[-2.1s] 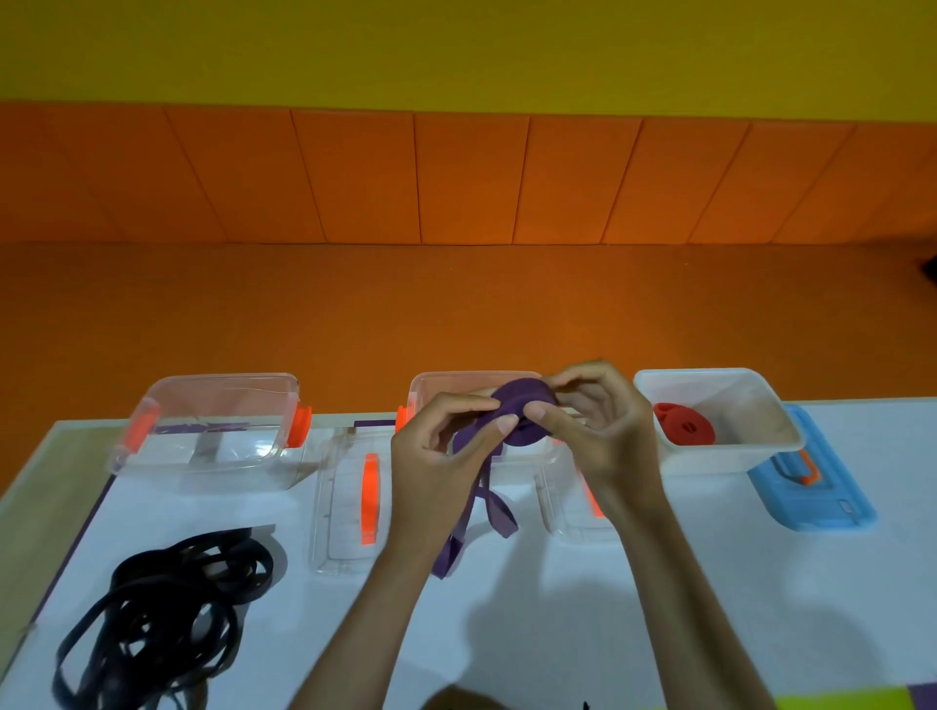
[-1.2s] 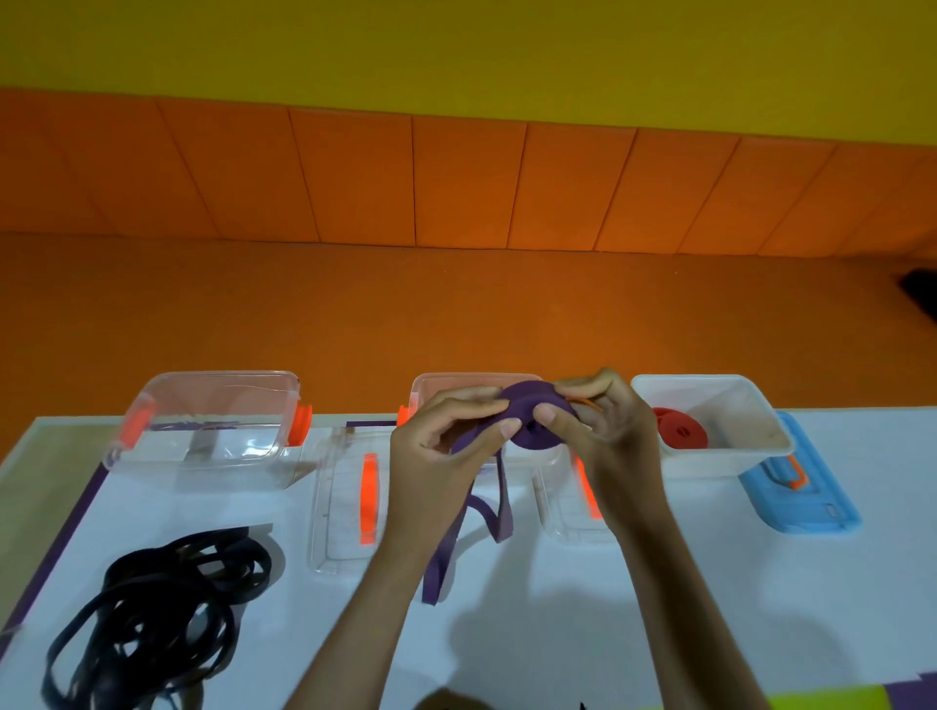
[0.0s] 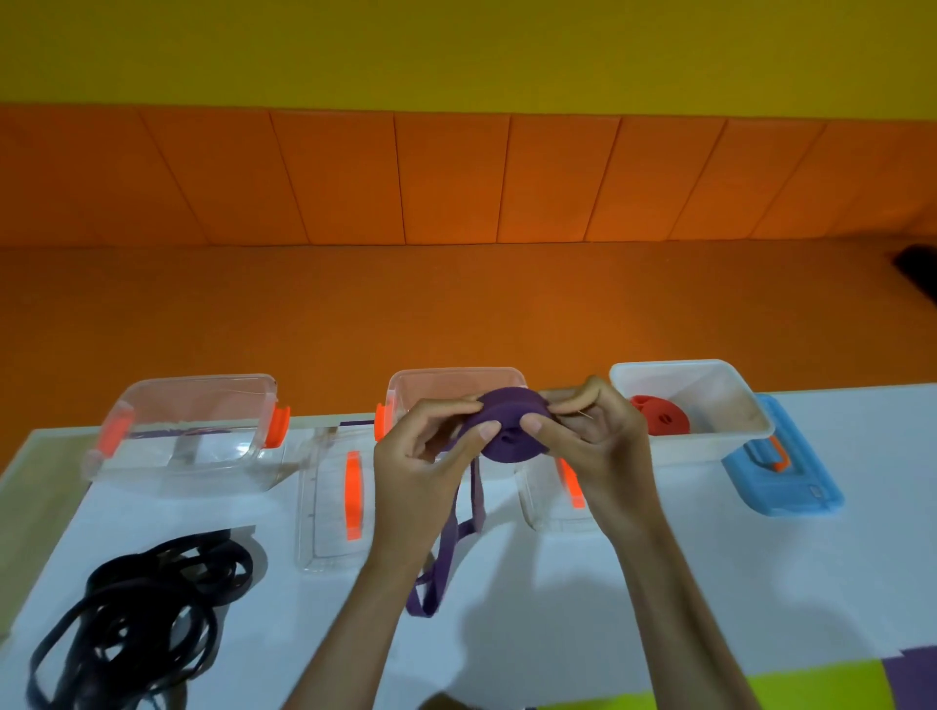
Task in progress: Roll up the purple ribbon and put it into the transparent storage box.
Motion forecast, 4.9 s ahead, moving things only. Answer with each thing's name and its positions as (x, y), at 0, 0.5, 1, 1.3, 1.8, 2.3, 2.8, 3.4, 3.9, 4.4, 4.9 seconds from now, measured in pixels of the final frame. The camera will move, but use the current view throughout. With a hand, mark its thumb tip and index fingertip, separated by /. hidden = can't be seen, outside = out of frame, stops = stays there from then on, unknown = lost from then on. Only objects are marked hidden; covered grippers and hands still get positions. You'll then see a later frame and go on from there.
purple ribbon: (509, 423) (501, 414) (486, 408) (485, 399) (469, 393) (454, 412) (456, 417) (470, 413) (473, 429) (459, 434) (477, 429)
left hand: (493, 419)/(476, 389) (475, 414)/(469, 387) (466, 413)/(462, 374) (460, 410)/(451, 371) (446, 400)/(438, 356) (437, 404)/(429, 367) (441, 409)/(427, 381) (447, 418)/(439, 378) (455, 423)/(443, 381) (448, 414)/(432, 388) (452, 417)/(432, 391)
right hand: (523, 415)/(554, 407) (508, 399)/(533, 372) (494, 393)/(510, 360) (491, 380)/(506, 359) (491, 382)/(501, 360) (470, 402)/(491, 383) (462, 407)/(497, 391) (484, 399)/(504, 367) (487, 414)/(508, 396) (468, 416)/(485, 391) (484, 407)/(516, 382)

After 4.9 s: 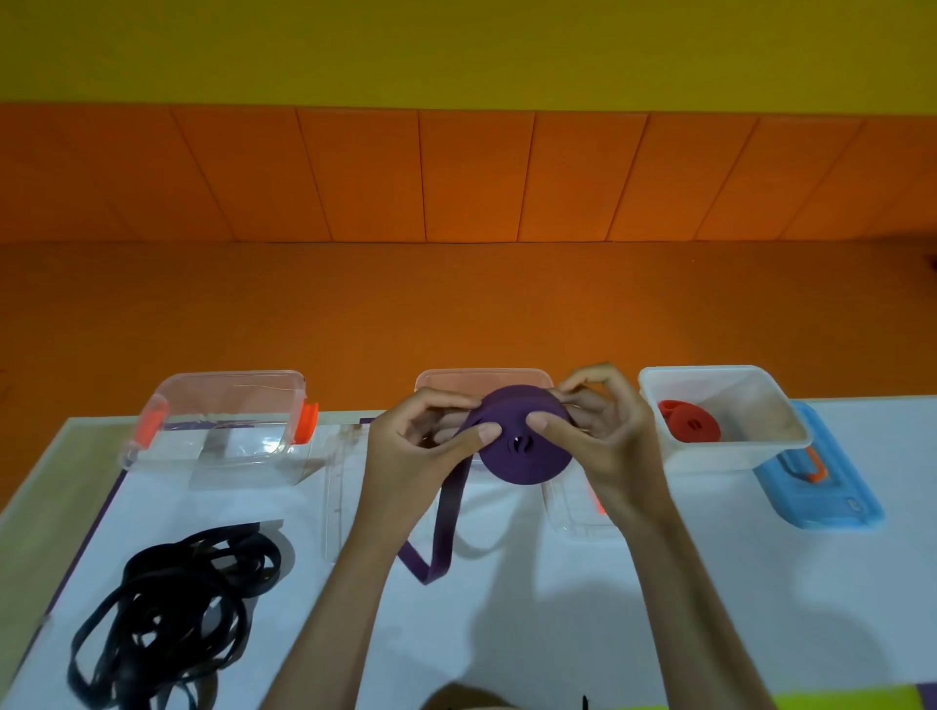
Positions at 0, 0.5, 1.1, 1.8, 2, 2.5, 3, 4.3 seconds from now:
purple ribbon: (521, 435) (541, 426) (524, 428) (548, 417) (544, 414) (556, 423) (501, 439) (519, 429)
left hand: (496, 422)/(475, 395) (512, 433)/(498, 405) (493, 417)/(493, 390) (403, 477)/(420, 485) (418, 538)/(437, 518) (396, 496)/(391, 494) (388, 544)/(404, 479) (494, 415)/(483, 399)
right hand: (529, 413)/(561, 388) (543, 391)/(565, 386) (530, 405)/(543, 375) (547, 383)/(572, 349) (540, 379)/(565, 350) (545, 396)/(573, 370) (498, 420)/(522, 382) (520, 403)/(538, 368)

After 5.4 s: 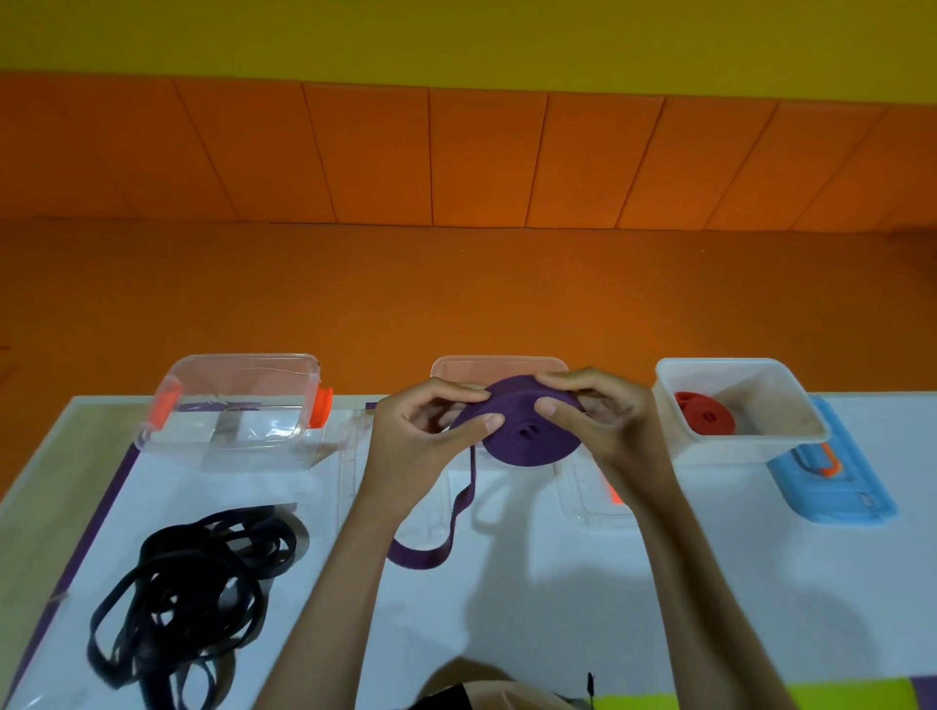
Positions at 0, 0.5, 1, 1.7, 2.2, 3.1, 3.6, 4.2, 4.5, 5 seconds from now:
purple ribbon: (527, 422) (495, 447) (452, 470) (448, 486) (496, 445) (545, 412) (543, 432) (547, 433) (552, 427) (528, 399)
left hand: (498, 416)/(484, 389) (477, 434)/(465, 407) (432, 452)/(418, 425) (420, 481)/(417, 438) (468, 440)/(464, 404) (516, 406)/(512, 375) (516, 420)/(512, 392) (511, 413)/(503, 396) (513, 419)/(490, 397) (500, 390)/(485, 381)
right hand: (537, 397)/(543, 367) (500, 429)/(501, 395) (448, 449)/(478, 418) (445, 465)/(472, 436) (508, 417)/(524, 398) (543, 389)/(566, 367) (539, 403)/(561, 392) (553, 399)/(564, 385) (559, 399)/(578, 388) (548, 388)/(555, 386)

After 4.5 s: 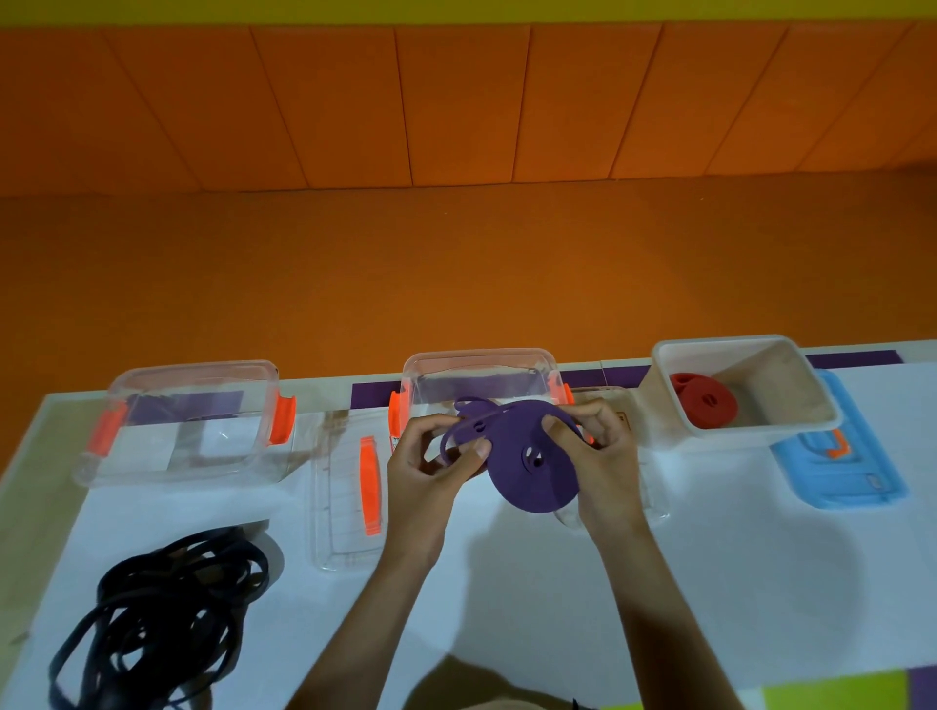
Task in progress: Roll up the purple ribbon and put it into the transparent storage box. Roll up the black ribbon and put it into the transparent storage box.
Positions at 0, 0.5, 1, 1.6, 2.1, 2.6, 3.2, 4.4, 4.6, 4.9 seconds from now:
purple ribbon: (531, 455) (508, 407) (484, 415) (478, 424) (473, 417) stops
black ribbon: (164, 615) (164, 615) (164, 615) (164, 615) (164, 615) (164, 615) (185, 625) (13, 657) outside outside
left hand: (486, 448)/(459, 421) (475, 400)/(459, 388) (470, 388)/(460, 386) (464, 395)/(455, 396) (417, 443)/(418, 433) (183, 595)/(187, 601) (72, 639)/(79, 634) outside outside outside
right hand: (539, 420)/(560, 409) (530, 394)/(538, 391) (502, 416)/(513, 409) (495, 421)/(510, 404) (466, 429)/(468, 424) (301, 572)/(304, 566) (196, 608)/(212, 589) outside outside outside

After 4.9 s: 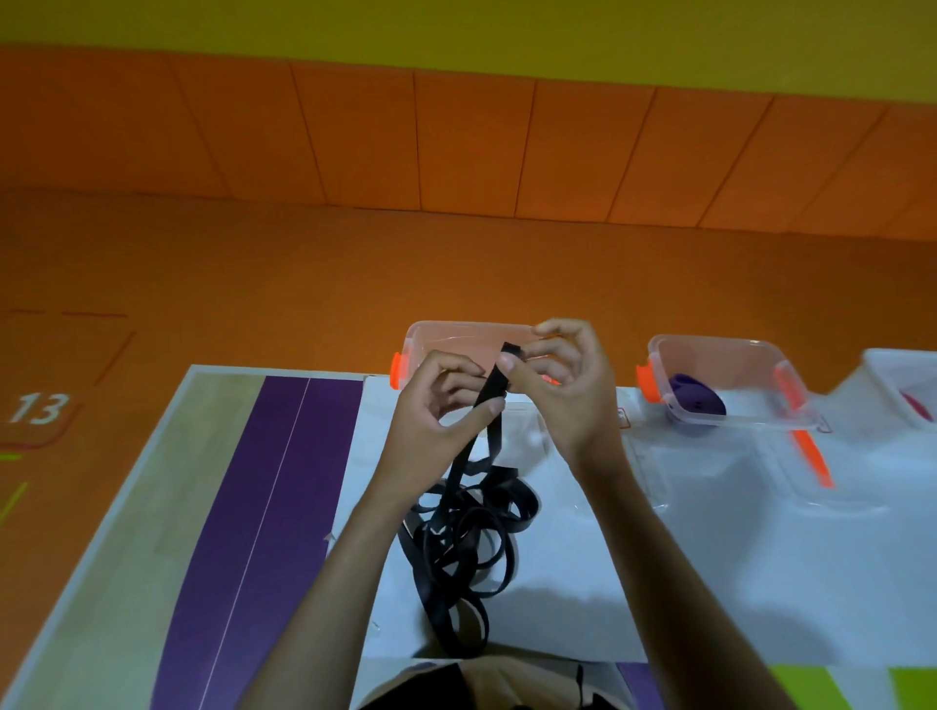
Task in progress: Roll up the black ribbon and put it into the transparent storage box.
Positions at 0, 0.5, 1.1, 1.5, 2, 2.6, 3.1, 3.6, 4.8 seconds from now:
left hand: (502, 403)/(480, 377) (487, 406)/(479, 386) (476, 394)/(470, 389) (483, 400)/(472, 396) (490, 397)/(479, 373) (492, 397)/(488, 367) (503, 407)/(490, 380) (500, 396)/(491, 379) (493, 397)/(486, 393)
right hand: (502, 359)/(532, 338) (505, 381)/(522, 388) (495, 400)/(482, 402) (509, 382)/(499, 378) (495, 391)/(493, 383) (494, 384)/(499, 365) (506, 390)/(502, 369) (510, 386)/(510, 377) (507, 388)/(520, 369)

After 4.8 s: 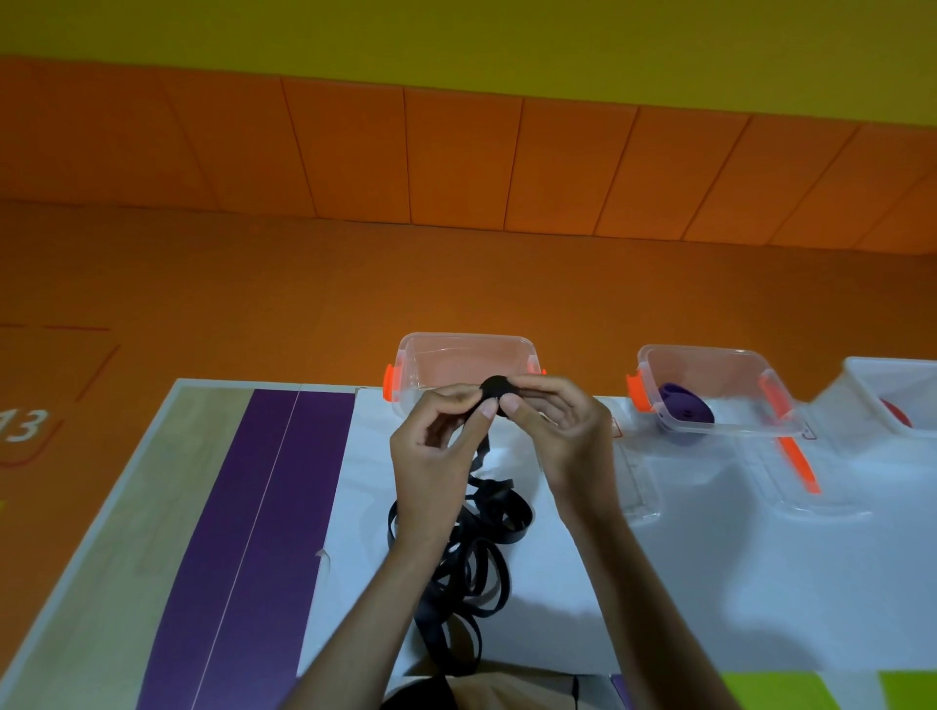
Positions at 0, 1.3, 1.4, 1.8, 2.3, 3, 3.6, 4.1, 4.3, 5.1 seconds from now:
black ribbon: (476, 512) (479, 515) (481, 514) (485, 513) (489, 509) (485, 501) (483, 487) (493, 478) (482, 482) (482, 496)
left hand: (489, 407)/(481, 403) (496, 400)/(490, 367) (497, 397)/(490, 377) (495, 392)/(490, 378) (499, 391)/(489, 374) (493, 393)/(492, 373) (501, 390)/(488, 366) (508, 383)/(495, 352) (508, 384)/(497, 355) (502, 385)/(484, 356)
right hand: (502, 398)/(515, 379) (517, 395)/(537, 377) (517, 396)/(544, 389) (510, 398)/(523, 383) (520, 387)/(545, 386) (511, 386)/(525, 372) (519, 369)/(541, 362) (533, 360)/(547, 340) (530, 368)/(556, 367) (522, 371)/(539, 366)

